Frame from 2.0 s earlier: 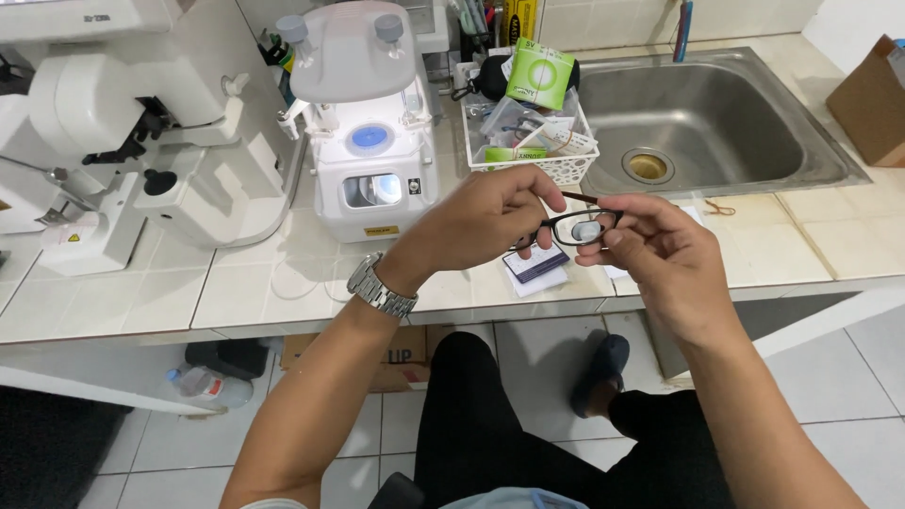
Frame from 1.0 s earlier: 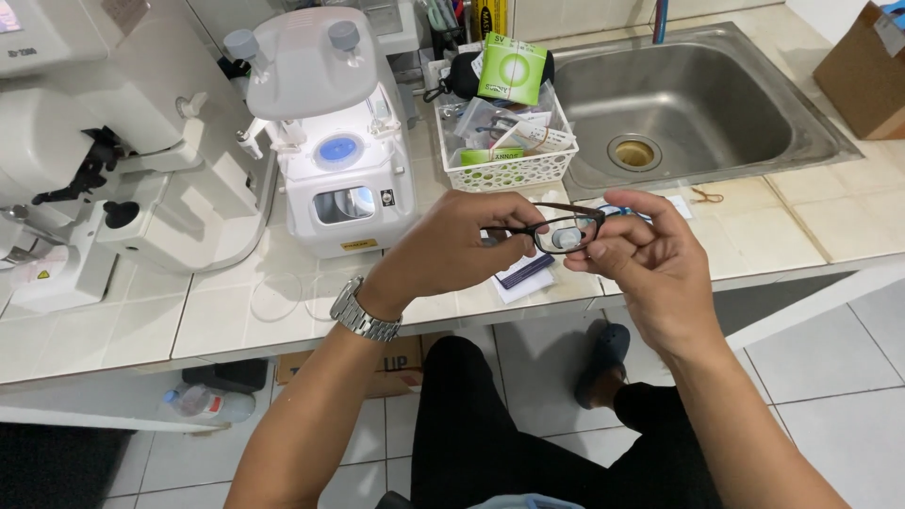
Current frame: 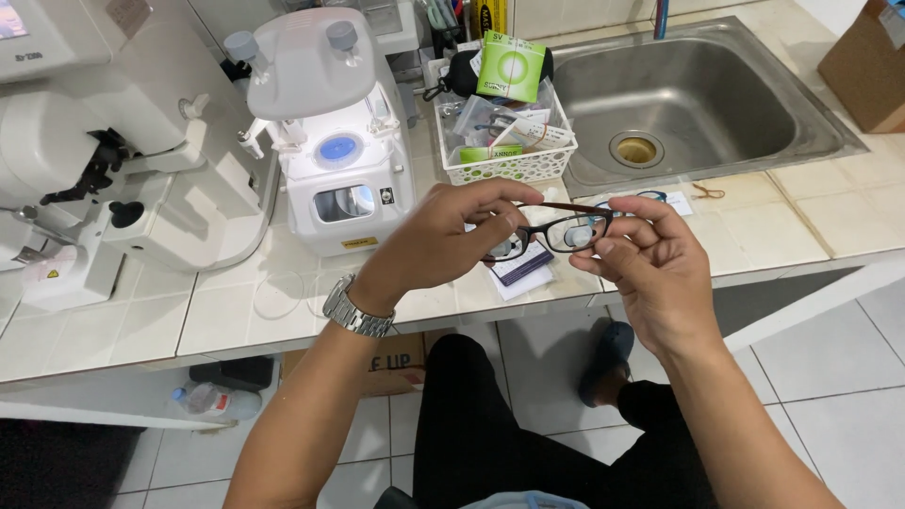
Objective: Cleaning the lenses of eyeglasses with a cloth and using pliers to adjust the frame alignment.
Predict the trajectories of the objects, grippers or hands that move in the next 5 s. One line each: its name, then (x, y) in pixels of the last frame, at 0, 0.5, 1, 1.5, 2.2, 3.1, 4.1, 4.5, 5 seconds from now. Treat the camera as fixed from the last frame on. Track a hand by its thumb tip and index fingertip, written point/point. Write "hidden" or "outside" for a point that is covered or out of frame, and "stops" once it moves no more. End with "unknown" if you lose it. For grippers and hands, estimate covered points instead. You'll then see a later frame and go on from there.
dark-framed eyeglasses: (543, 230) (545, 231) (509, 285) (516, 294) (519, 322) (476, 313) (496, 291) stops
small round lens block: (578, 236) (583, 237) (530, 297) (535, 308) hidden (499, 314) (532, 287) stops
small round lens block: (501, 247) (504, 248) hidden hidden hidden hidden (469, 309) stops
left hand: (508, 217)/(538, 203) (510, 224)/(534, 212) (508, 307)/(517, 303) (519, 306)/(519, 310) (503, 336)/(487, 271) (465, 323)/(468, 308) (452, 321)/(458, 279) (450, 306)/(458, 278) (445, 302)/(455, 273)
right hand: (604, 246)/(617, 205) (610, 246)/(624, 206) (555, 299)/(567, 265) (554, 308)/(550, 311) (562, 324)/(555, 322) (521, 308)/(521, 319) (557, 291)/(549, 292) (561, 295)/(557, 297) (561, 296)/(558, 298)

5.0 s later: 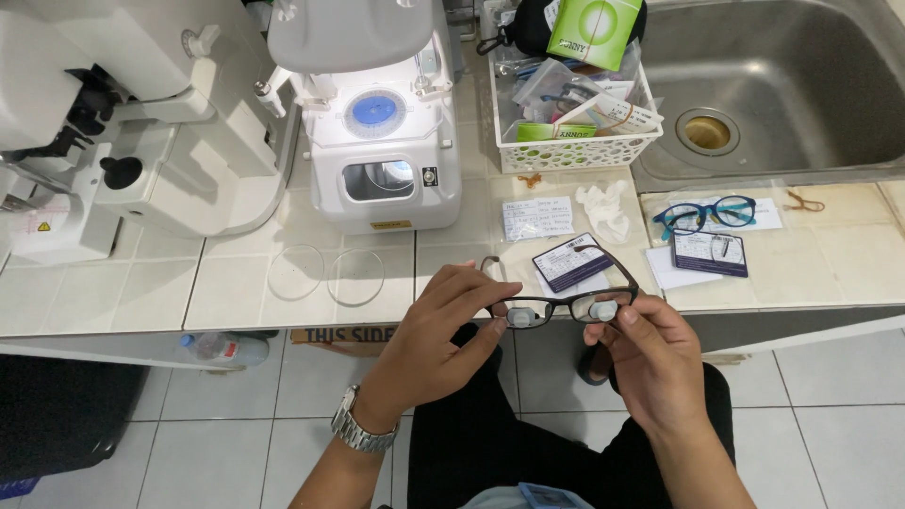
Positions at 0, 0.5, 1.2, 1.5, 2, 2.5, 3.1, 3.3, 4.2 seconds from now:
small round lens block: (602, 308) (606, 307) (617, 310) (624, 307) (626, 301) (606, 301) (606, 300) (606, 299) (630, 306)
left hand: (501, 320)/(517, 287) (497, 315)/(516, 283) (501, 311)/(521, 284) (500, 307)/(522, 287) (497, 310)/(523, 284) (484, 300)/(505, 275) (479, 306)/(502, 280) (480, 303)/(507, 279) (494, 320)/(519, 289)
right hand: (626, 313)/(621, 314) (629, 313)/(623, 317) (639, 312)/(635, 320) (650, 311)/(648, 311) (655, 301)/(642, 305) (643, 314)/(622, 304) (633, 309)/(618, 300) (630, 306)/(616, 296) (651, 315)/(633, 307)

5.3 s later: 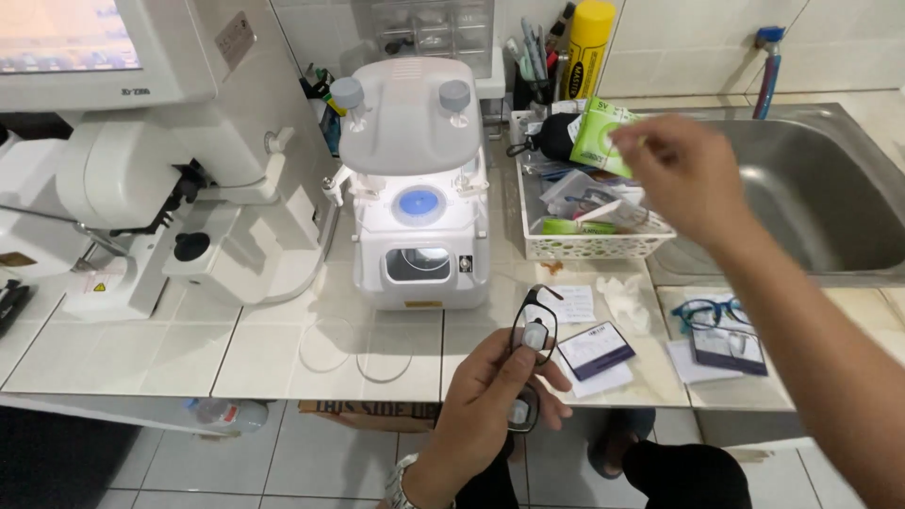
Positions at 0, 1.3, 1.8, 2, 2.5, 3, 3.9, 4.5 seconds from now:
dark-framed eyeglasses: (530, 353) (565, 323) (622, 365) (644, 397) (650, 413) (664, 410) (706, 418) (715, 413)
metal pliers: hidden hidden outside (739, 384) (700, 378) (704, 381) (727, 375) (729, 346)
small round lens block: (534, 335) (582, 298) (643, 336) (668, 382) (686, 401) (690, 394) (735, 394) (746, 367)
small round lens block: (518, 411) (555, 367) (603, 405) (618, 448) (626, 469) (636, 470) (656, 467) (671, 453)
left hand: (529, 349)/(545, 359) (561, 295)/(600, 263) (611, 330)/(644, 301) (628, 363)/(663, 329) (644, 381)/(681, 344) (669, 400)/(693, 368) (709, 398)/(727, 383) (733, 385)/(754, 370)
right hand: (621, 139)/(611, 137) (725, 457)/(681, 459) outside/(739, 455) (742, 409)/(742, 361) (718, 393)/(699, 375) (721, 398)/(711, 374) (765, 390)/(737, 373) (804, 370)/(742, 341)

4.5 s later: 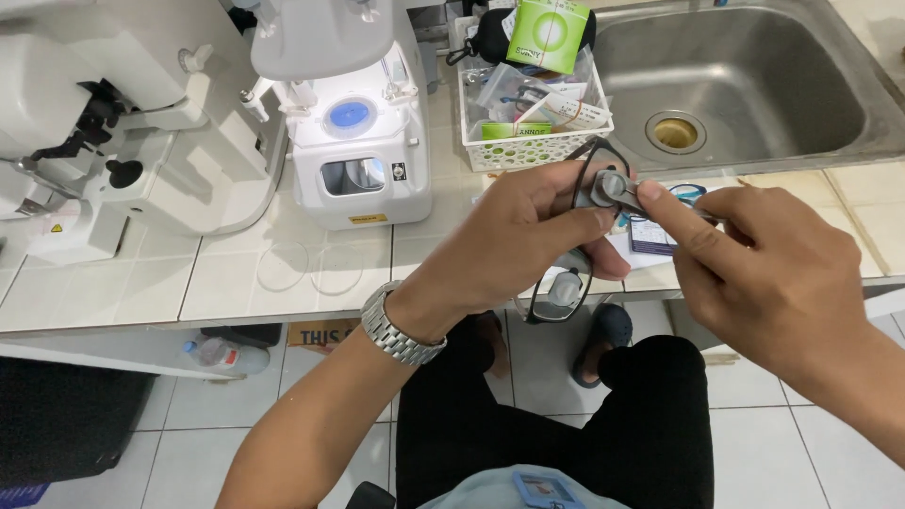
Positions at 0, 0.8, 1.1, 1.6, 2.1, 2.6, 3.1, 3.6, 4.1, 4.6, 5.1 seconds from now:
dark-framed eyeglasses: (581, 230) (545, 202) (522, 223) (500, 232) (500, 232) (517, 194) (524, 181) (553, 176) (557, 196) (566, 194) (580, 196)
metal pliers: (643, 205) (738, 219) (650, 287) (593, 334) (601, 307) (594, 297) (569, 230) (606, 241) (607, 252) (615, 250) (625, 251)
small round lens block: (611, 185) (713, 164) (638, 245) (558, 280) (479, 268) (414, 259) stops
small round lens block: (564, 288) hidden hidden hidden hidden hidden (529, 224) (564, 227) (566, 236) (575, 238) (585, 234)
left hand: (614, 216)/(639, 204) (544, 220)/(573, 191) (523, 244)/(540, 232) (567, 291)/(571, 263) (442, 256)/(426, 229) (519, 210)/(500, 240) (527, 179)/(551, 183) (558, 248)/(578, 185) (557, 259)/(582, 202) (572, 270)/(592, 205) (580, 267)/(603, 214)
right hand: (714, 221)/(649, 194) (711, 268)/(715, 174) (648, 332)/(637, 271) (586, 349)/(575, 294) (602, 308)/(577, 283) (591, 312)/(589, 267) (604, 236)/(561, 220) (628, 251)/(601, 227) (620, 268)/(605, 236) (628, 268)/(625, 216) (636, 270)/(632, 226)

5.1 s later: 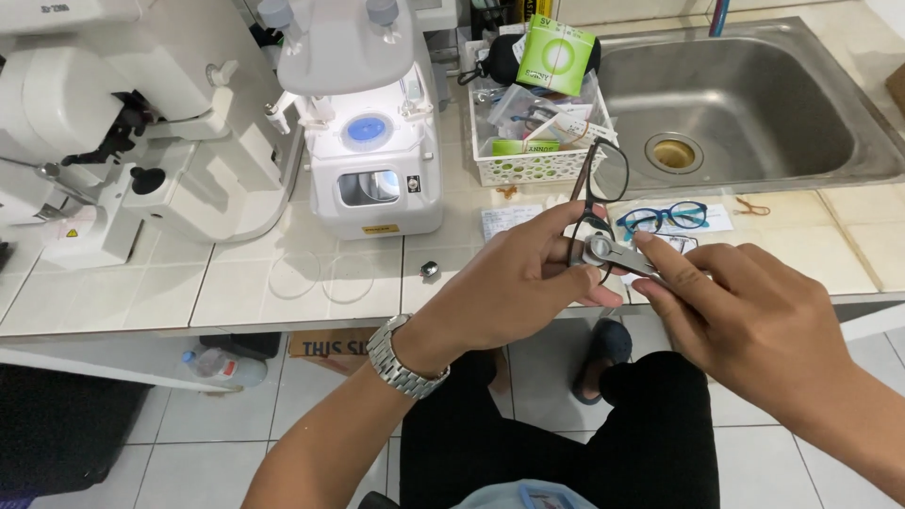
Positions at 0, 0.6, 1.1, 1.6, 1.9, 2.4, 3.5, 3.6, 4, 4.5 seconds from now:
dark-framed eyeglasses: (598, 209) (596, 209) (585, 197) (556, 191) (563, 189) (557, 184) (520, 223) (515, 228) (507, 231) (515, 228)
metal pliers: (635, 263) (645, 264) (637, 247) (633, 239) (641, 232) (698, 221) (606, 203) (635, 68) outside hidden
small round lens block: (598, 246) (600, 244) (597, 232) (598, 215) (610, 209) (679, 169) (478, 219) (468, 222) (457, 222) (341, 255)
left hand: (597, 276)/(617, 228) (601, 268)/(618, 223) (583, 215)/(590, 204) (578, 207)/(574, 199) (592, 208)/(583, 192) (576, 203)/(594, 185) (487, 219)/(494, 202) (472, 223)/(477, 202) (460, 225)/(462, 216) (348, 263)/(343, 248)
right hand: (645, 282)/(642, 240) (648, 277)/(655, 237) (632, 260)/(651, 216) (623, 246)/(652, 207) (639, 237)/(662, 212) (683, 225)/(668, 211) (598, 218)/(601, 197) (609, 99)/(605, 93) outside unknown

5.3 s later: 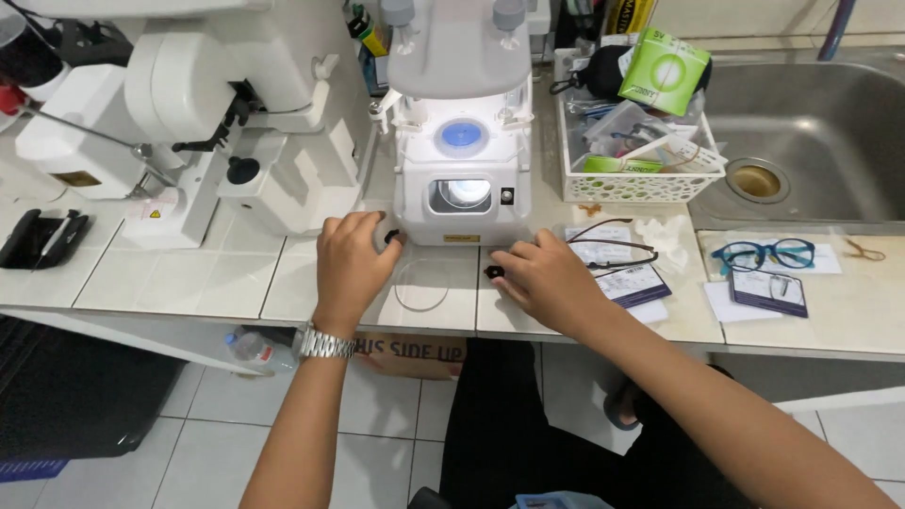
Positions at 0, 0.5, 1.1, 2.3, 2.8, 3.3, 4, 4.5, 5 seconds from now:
dark-framed eyeglasses: (611, 254) (608, 251) (742, 261) (785, 272) (781, 277) (771, 280) (689, 298) (671, 304) (670, 311)
clear plastic bag with white label: (600, 245) (600, 245) (629, 247) (674, 242) (669, 264) (679, 278) (681, 301) (670, 303) (670, 307)
left hand: (403, 238)/(387, 221) (587, 276)/(565, 226) (643, 223)/(642, 215) (674, 239)/(654, 254) (671, 272)/(668, 245) (677, 279)/(684, 254) (700, 285)/(693, 262) (679, 281)/(678, 258) (684, 291)/(683, 274)
right hand: (506, 279)/(498, 262) (618, 254)/(618, 253) (767, 258)/(761, 270) (832, 283)/(845, 267) (838, 285)/(846, 256) (827, 280)/(838, 246) (727, 294)/(719, 240) (718, 289)/(707, 273) (724, 308)/(708, 294)

